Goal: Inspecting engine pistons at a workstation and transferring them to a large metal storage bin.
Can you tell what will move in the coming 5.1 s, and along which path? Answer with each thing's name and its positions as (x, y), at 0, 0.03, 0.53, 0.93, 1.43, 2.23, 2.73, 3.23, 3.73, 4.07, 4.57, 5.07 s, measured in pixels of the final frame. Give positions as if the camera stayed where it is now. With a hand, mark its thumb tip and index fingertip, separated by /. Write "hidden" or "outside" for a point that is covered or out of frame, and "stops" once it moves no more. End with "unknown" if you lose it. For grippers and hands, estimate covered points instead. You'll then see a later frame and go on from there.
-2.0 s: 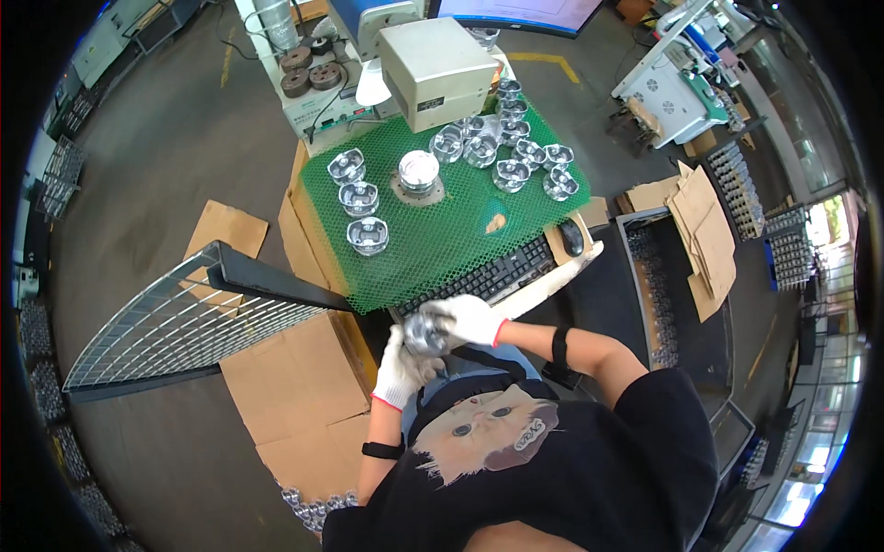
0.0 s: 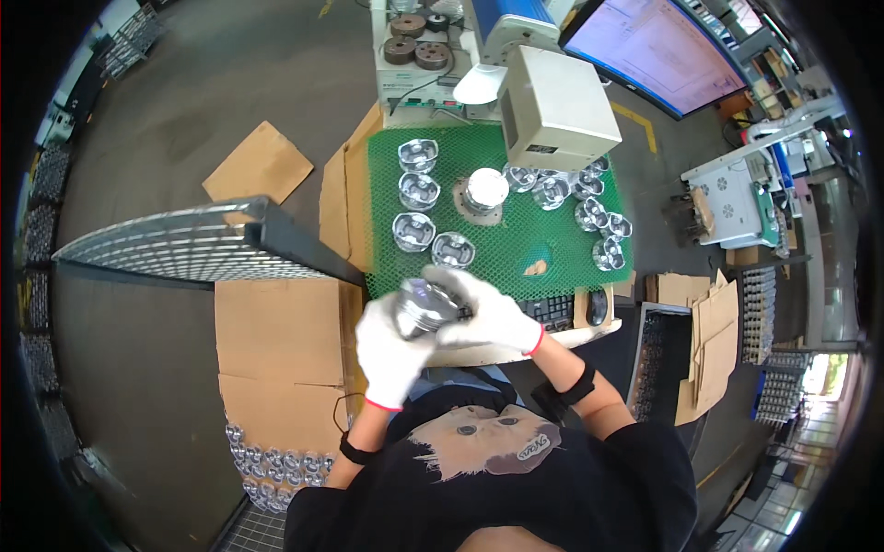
silver engine piston: (413, 232) (413, 232) (413, 232) (413, 232) (413, 232) (413, 232) (413, 232) (413, 232) (413, 232) (413, 232) (408, 233) (463, 310)
silver engine piston: (453, 251) (453, 251) (453, 251) (453, 251) (453, 251) (453, 251) (453, 251) (453, 251) (453, 251) (449, 251) (452, 249) (505, 315)
silver engine piston: (485, 190) (485, 190) (442, 251) (410, 298) (377, 348) (385, 343) (381, 325) (408, 331) (447, 298) (423, 278) (406, 276) (480, 352)
silver engine piston: (425, 308) (437, 312) (550, 314) (518, 258) (476, 191) (478, 193) (487, 186) stops
left hand: (438, 330)/(402, 296) (448, 332)/(414, 299) (467, 224)/(452, 184) (485, 217)/(474, 188) (390, 364)/(359, 334) (404, 362)/(365, 326) (396, 344)/(352, 301) (428, 343)/(404, 308) (419, 304)/(448, 306) (397, 282)/(419, 286) (384, 247)/(384, 240) (420, 162)/(435, 167)
right hand: (437, 333)/(428, 277) (436, 347)/(427, 276) (567, 302)/(538, 303) (536, 246)/(545, 228) (469, 212)/(471, 173) (491, 183)/(477, 174) (473, 213)/(490, 181) (454, 337)/(448, 302) (460, 292)/(463, 284) (437, 273)/(446, 243) (414, 262)/(413, 237) (487, 338)/(482, 319)

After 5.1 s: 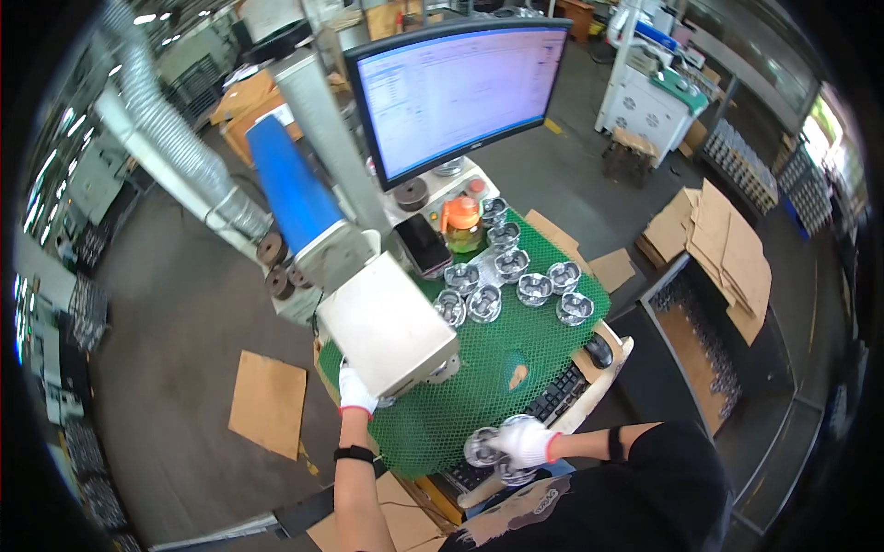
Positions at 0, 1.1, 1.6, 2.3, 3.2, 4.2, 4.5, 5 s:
silver engine piston: hidden outside outside (475, 545) hidden hidden hidden hidden
silver engine piston: (482, 447) outside outside outside hidden hidden hidden hidden
silver engine piston: (519, 426) hidden outside outside hidden hidden hidden hidden
silver engine piston: (515, 472) (498, 542) outside hidden hidden hidden hidden hidden
left hand: (373, 346)/(388, 338) outside outside outside (592, 540)/(574, 534) (675, 405)/(672, 402) (669, 411)/(665, 409) (666, 416)/(662, 414)
right hand: (517, 453)/(505, 441) (486, 545)/(476, 544) outside outside (624, 472)/(619, 463) (697, 477)/(694, 479) (699, 477)/(696, 478) (673, 484)/(669, 489)

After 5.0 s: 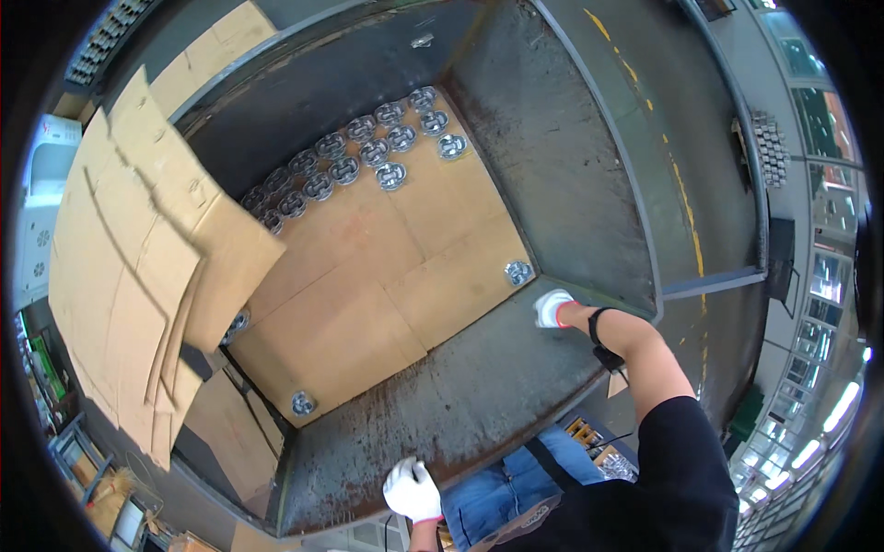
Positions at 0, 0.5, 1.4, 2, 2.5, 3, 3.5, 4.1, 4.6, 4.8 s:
silver engine piston: (518, 273) (516, 272) (517, 282) (390, 232) (394, 232) (399, 232) (400, 249) (340, 387) (329, 388) (325, 392)
silver engine piston: (391, 175) (391, 175) (391, 175) (391, 175) (388, 174) (386, 199) (368, 232) (321, 373) (304, 380) (299, 385)
left hand: (417, 467)/(412, 464) (423, 462)/(413, 456) (376, 258)/(363, 248) (387, 259)/(373, 234) (397, 217)/(403, 193) (393, 229)/(396, 219) (386, 254)/(386, 238) (326, 379)/(315, 390) (307, 383)/(304, 384) (306, 381)/(305, 381)
right hand: (539, 324)/(544, 318) (516, 293)/(513, 286) (532, 276)/(533, 277) (404, 239)/(409, 240) (455, 202)/(456, 183) (455, 202)/(452, 180) (452, 273)/(450, 257) (473, 319)/(469, 304) (479, 336)/(479, 315) (488, 341)/(493, 318)

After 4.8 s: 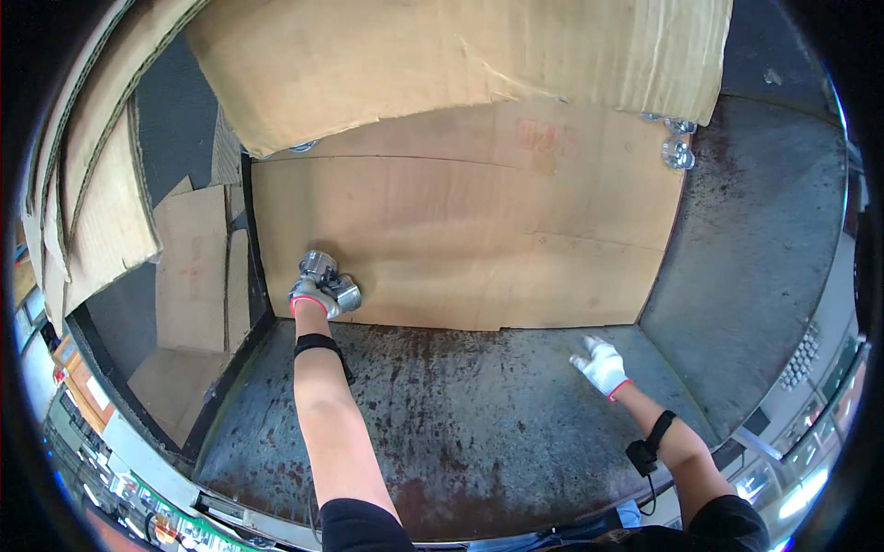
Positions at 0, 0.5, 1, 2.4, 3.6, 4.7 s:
silver engine piston: (345, 294) (350, 293) hidden outside outside outside
silver engine piston: (318, 266) (340, 258) (408, 262) outside outside outside
silver engine piston: (304, 285) (306, 267) (368, 255) outside outside outside
left hand: (325, 262)/(325, 263) (332, 257)/(319, 252) (403, 272)/(362, 257) outside outside outside
right hand: (572, 359)/(586, 337) (563, 375)/(568, 359) (552, 370)/(553, 354) (579, 415)/(590, 377) outside/(260, 550) outside

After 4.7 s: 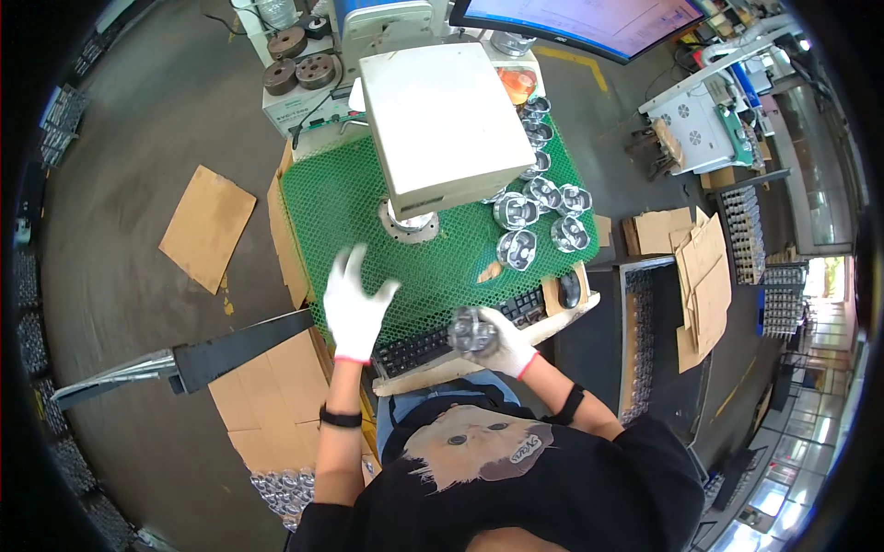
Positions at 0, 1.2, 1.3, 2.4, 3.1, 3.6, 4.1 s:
silver engine piston: (409, 217) (355, 397) (354, 401) (350, 385) (326, 214) (325, 203) (324, 191)
silver engine piston: (472, 333) (401, 212) (399, 214) (408, 211) stops
left hand: (394, 285)/(365, 249) (376, 409)/(335, 387) (378, 410)/(336, 386) (382, 387)/(308, 350) (347, 395)/(338, 383) (365, 361)/(357, 346) (391, 350)/(381, 325)
right hand: (480, 311)/(460, 315) (411, 193)/(386, 196) (405, 199)/(383, 197) (414, 372)/(400, 349) (330, 222)/(334, 222) (459, 339)/(459, 335) (514, 276)/(512, 267)

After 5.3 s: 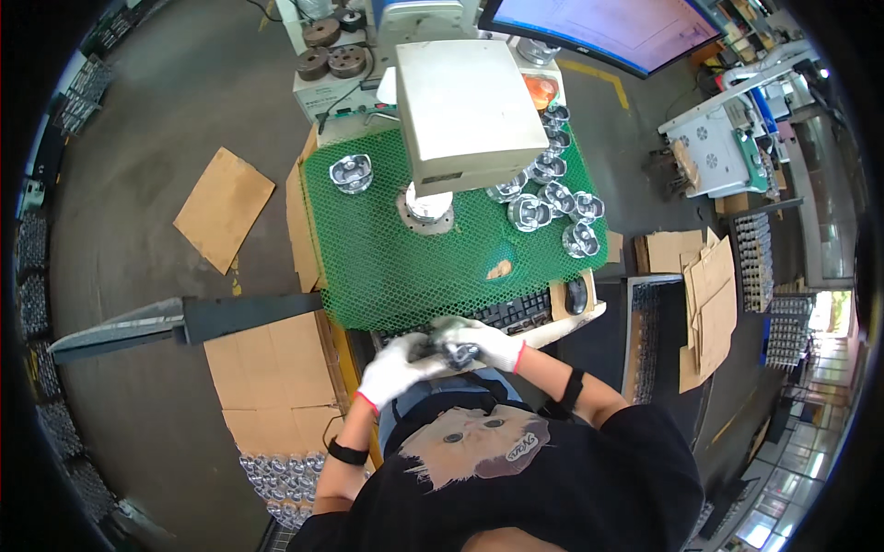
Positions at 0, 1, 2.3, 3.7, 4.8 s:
silver engine piston: (428, 203) (362, 366) (354, 350) (352, 213) (352, 213)
silver engine piston: (454, 348) (417, 205) (427, 202) stops
silver engine piston: (529, 213) (529, 213) (529, 213) (468, 277) (336, 331)
left hand: (439, 368)/(422, 338) (383, 375)/(346, 350) (376, 372)/(305, 326) (344, 353)/(353, 347) (355, 362)/(340, 325)
right hand: (449, 334)/(432, 324) (419, 217)/(414, 184) (460, 322)/(464, 292) (459, 282)/(458, 273) (364, 299)/(341, 308)

